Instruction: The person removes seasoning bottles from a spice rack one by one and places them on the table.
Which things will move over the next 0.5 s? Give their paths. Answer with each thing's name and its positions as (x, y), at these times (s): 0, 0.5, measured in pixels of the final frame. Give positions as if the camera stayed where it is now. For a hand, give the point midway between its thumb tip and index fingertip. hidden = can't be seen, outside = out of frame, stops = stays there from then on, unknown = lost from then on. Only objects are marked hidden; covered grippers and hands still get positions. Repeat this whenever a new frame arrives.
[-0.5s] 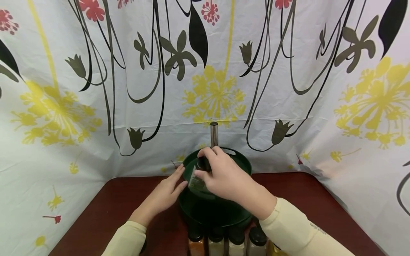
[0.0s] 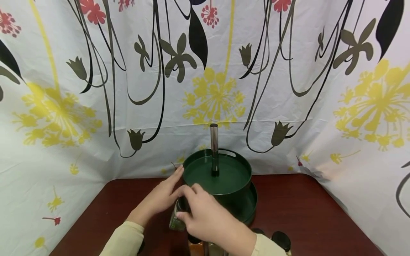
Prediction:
green herb seasoning bottle with black cap: (179, 216) (173, 239)
right hand: (180, 204) (173, 235)

